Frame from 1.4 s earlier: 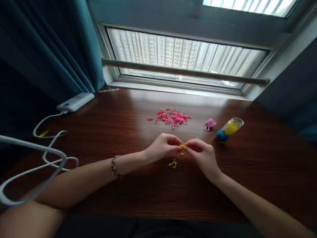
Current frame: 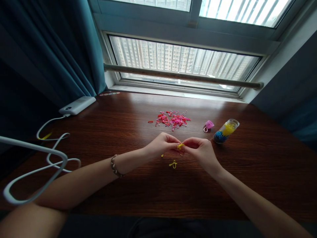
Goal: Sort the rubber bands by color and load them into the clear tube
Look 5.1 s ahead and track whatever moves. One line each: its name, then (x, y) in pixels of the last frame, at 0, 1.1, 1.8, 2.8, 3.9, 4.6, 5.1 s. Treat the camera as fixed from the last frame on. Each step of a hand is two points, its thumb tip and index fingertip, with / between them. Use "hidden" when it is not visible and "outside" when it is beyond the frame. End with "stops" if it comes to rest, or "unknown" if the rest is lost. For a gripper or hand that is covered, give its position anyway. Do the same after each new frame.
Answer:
bunch of yellow rubber bands: (180, 146) (232, 122) hidden hidden hidden hidden hidden
small cluster of yellow rubber bands: (173, 164) (173, 164) (173, 164) (171, 156) (179, 141) (167, 124) (173, 131)
left hand: (183, 147)/(185, 149) (162, 152)/(163, 152) (168, 147)/(169, 147) (172, 150)/(170, 152) (181, 144)/(185, 144) (168, 127)/(167, 125) (174, 134)/(174, 132)
right hand: (182, 148)/(181, 148) (233, 121)/(234, 122) (213, 132)/(212, 133) (177, 158)/(173, 160) (183, 145)/(179, 146) (172, 140)/(170, 138) (204, 141)/(204, 143)

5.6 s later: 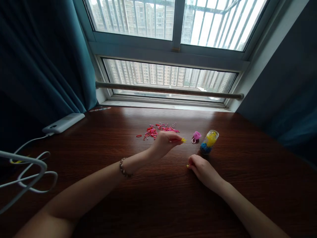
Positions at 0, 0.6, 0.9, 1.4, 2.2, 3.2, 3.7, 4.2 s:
small cluster of yellow rubber bands: (183, 140) (219, 134) (218, 132) (215, 134) hidden hidden hidden hidden
single yellow rubber band: (188, 166) (189, 166) (189, 168) (191, 163) (212, 131) hidden hidden hidden
left hand: (183, 142)/(185, 142) (216, 132)/(222, 135) (217, 133)/(216, 134) (214, 129)/(215, 134) (176, 171)/(179, 172) (176, 177)/(177, 177) (176, 176)/(177, 177) (160, 143)/(164, 142)
right hand: (192, 165)/(191, 166) (192, 165)/(192, 167) (191, 167)/(191, 168) (193, 163)/(194, 164) (217, 130)/(213, 130) (212, 141)/(205, 129) (218, 140)/(209, 128) (215, 135)/(213, 123)

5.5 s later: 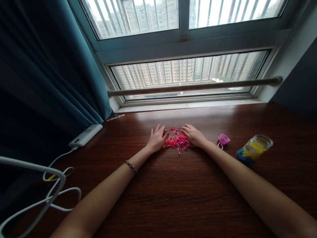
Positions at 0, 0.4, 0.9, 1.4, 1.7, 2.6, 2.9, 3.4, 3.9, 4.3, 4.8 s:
left hand: (169, 134)/(167, 127) (168, 137)/(174, 136) (158, 136)/(160, 135) (156, 136)/(157, 139) (157, 138)/(157, 138) (173, 165)/(181, 160) (171, 160)/(176, 159) (171, 159)/(176, 157) (173, 157)/(174, 158) (172, 154)/(171, 155) (173, 157)/(172, 158)
right hand: (182, 131)/(180, 129) (188, 128)/(181, 135) (192, 137)/(191, 137) (196, 144)/(194, 140) (197, 141)/(196, 138) (190, 146)/(189, 148) (191, 146)/(189, 147) (192, 145)/(190, 147) (194, 143)/(192, 144) (193, 145)/(192, 145) (192, 145)/(192, 147)

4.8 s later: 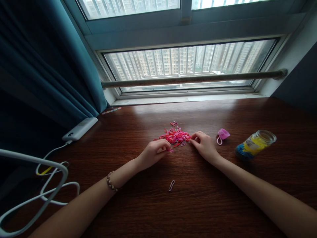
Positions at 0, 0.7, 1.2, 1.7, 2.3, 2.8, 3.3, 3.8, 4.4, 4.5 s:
light pink rubber band: hidden hidden (165, 144) (167, 153) (176, 189) stops
pink rubber band: hidden hidden hidden (188, 139) (174, 172) (171, 174) stops
left hand: (171, 151)/(170, 152) (168, 148)/(166, 149) (165, 145)/(164, 147) (168, 154)/(165, 157) (164, 146)/(165, 146) (160, 140)/(162, 142) (163, 146)/(161, 145) (161, 137)/(162, 138) (167, 170)/(170, 170) (168, 177)/(172, 179)
right hand: (191, 139)/(191, 141) (194, 136)/(191, 136) (193, 138)/(190, 138) (191, 140)/(189, 141) (178, 174)/(175, 171) (187, 147)/(181, 147) (188, 148)/(186, 149) (188, 146)/(186, 148) (186, 148)/(182, 149) (186, 148)/(182, 150)

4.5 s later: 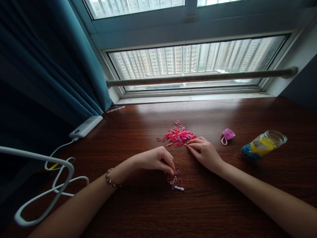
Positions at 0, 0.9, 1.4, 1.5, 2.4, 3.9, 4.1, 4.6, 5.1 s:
pink rubber band: hidden (178, 166) (180, 188) stops
bright pink rubber band: hidden hidden (179, 157) (183, 166) (180, 170) stops
left hand: (172, 176)/(176, 178) (162, 137)/(164, 136) (175, 159)/(180, 159) (179, 169)/(185, 169) (168, 143)/(171, 143) (174, 154)/(177, 153) (179, 169)/(183, 170) (172, 146)/(175, 143) (168, 142)/(171, 141)
right hand: (190, 147)/(186, 149) (183, 166)/(179, 166) (191, 144)/(184, 141) (190, 145)/(183, 142) (197, 138)/(191, 135) (186, 151)/(182, 139) (185, 151)/(181, 141) (192, 143)/(185, 140) (193, 144)/(186, 142)

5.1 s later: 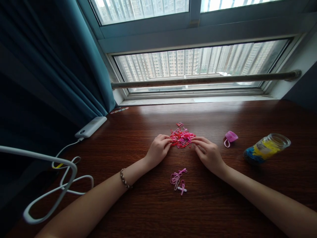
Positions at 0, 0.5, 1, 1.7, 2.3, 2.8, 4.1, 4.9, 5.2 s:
left hand: (171, 143)/(174, 142) (169, 140)/(172, 139) (175, 150)/(178, 150) (179, 167)/(183, 164) (173, 153)/(181, 147) (175, 153)/(180, 152) (178, 173)/(180, 173) (174, 146)/(178, 142) (172, 144)/(176, 140)
right hand: (196, 146)/(189, 143) (194, 147)/(190, 146) (186, 157)/(180, 148) (187, 152)/(182, 143) (194, 144)/(188, 138) (195, 144)/(191, 140) (194, 144)/(195, 141) (189, 150)/(183, 147) (186, 151)/(181, 141)

